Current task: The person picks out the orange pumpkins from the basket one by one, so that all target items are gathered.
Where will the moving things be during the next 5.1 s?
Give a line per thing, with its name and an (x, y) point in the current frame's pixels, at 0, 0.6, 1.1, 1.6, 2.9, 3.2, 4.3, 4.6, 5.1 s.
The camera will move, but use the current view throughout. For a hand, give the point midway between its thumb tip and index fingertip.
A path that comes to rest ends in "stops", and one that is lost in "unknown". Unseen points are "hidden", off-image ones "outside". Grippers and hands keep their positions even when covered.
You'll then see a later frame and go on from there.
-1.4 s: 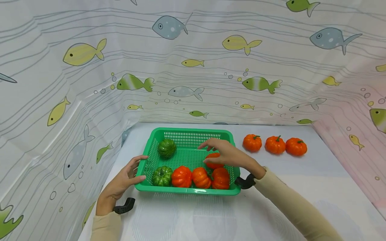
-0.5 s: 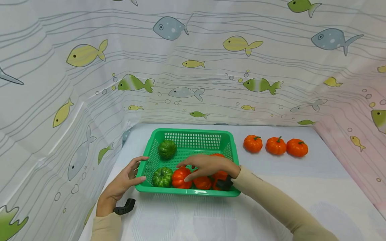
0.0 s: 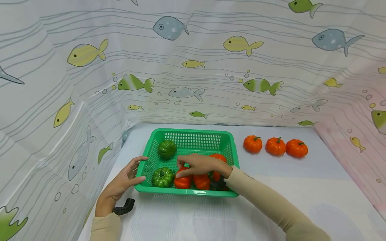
orange pumpkin: (183, 179) (183, 177) (184, 168) (194, 160) (233, 152) (243, 155) (259, 165) stops
right hand: (173, 175) (173, 179) (176, 170) (187, 161) (229, 153) (239, 153) (255, 163) (257, 163) (257, 159)

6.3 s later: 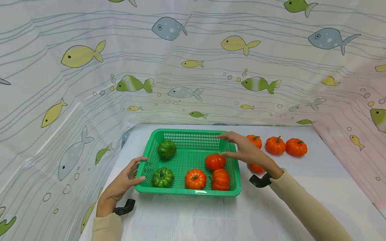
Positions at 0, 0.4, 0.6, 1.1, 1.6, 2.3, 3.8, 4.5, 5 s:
orange pumpkin: (195, 179) (195, 179) (195, 179) (195, 179) (194, 180) (191, 170) (217, 150) (241, 150) (260, 155)
right hand: (214, 148) (195, 159) (189, 164) (185, 179) (186, 184) (182, 173) (210, 150) (236, 150) (255, 153)

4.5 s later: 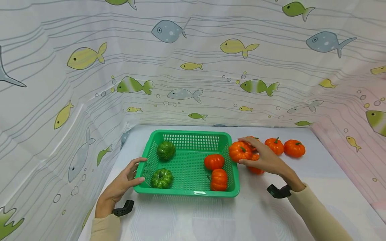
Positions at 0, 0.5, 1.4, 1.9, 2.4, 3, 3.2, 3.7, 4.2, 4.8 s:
orange pumpkin: (240, 152) (258, 156) (282, 160) (282, 165) stops
right hand: (235, 151) (254, 154) (277, 159) (278, 163) (278, 163) (276, 149) (266, 145) (243, 141) (221, 144) (203, 155)

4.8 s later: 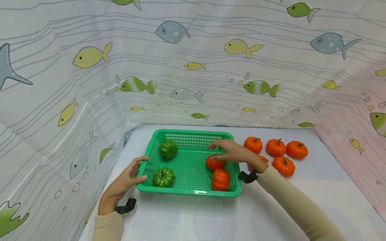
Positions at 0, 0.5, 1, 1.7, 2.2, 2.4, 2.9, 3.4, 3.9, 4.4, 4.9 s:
orange pumpkin: (216, 162) (215, 162) (210, 158) (206, 158) (205, 158) (206, 158) (204, 151) (204, 149) (209, 148) (216, 147) (227, 146)
right hand: (205, 155) (205, 162) (197, 154) (192, 150) (197, 159) (197, 159) (195, 153) (196, 149) (201, 148) (209, 147) (221, 146)

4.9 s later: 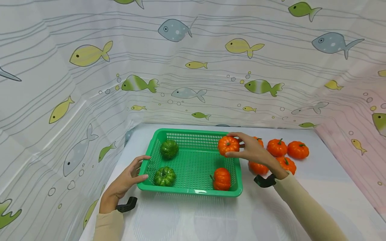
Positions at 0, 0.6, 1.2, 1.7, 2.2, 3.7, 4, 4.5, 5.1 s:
orange pumpkin: (229, 146) (250, 148) (276, 152) (295, 156) (307, 159) (308, 168) stops
right hand: (222, 146) (246, 147) (273, 151) (293, 154) (305, 156) (310, 156) (295, 147) (265, 145) (235, 146)

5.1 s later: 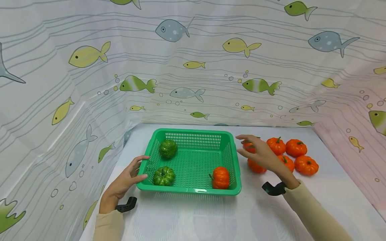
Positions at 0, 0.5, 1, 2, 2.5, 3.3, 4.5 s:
orange pumpkin: (221, 178) (221, 178) (221, 178) (210, 172) (202, 168) (200, 159) (222, 152)
right hand: (233, 145) (213, 151) (200, 160) (200, 177) (194, 171) (191, 161) (215, 152)

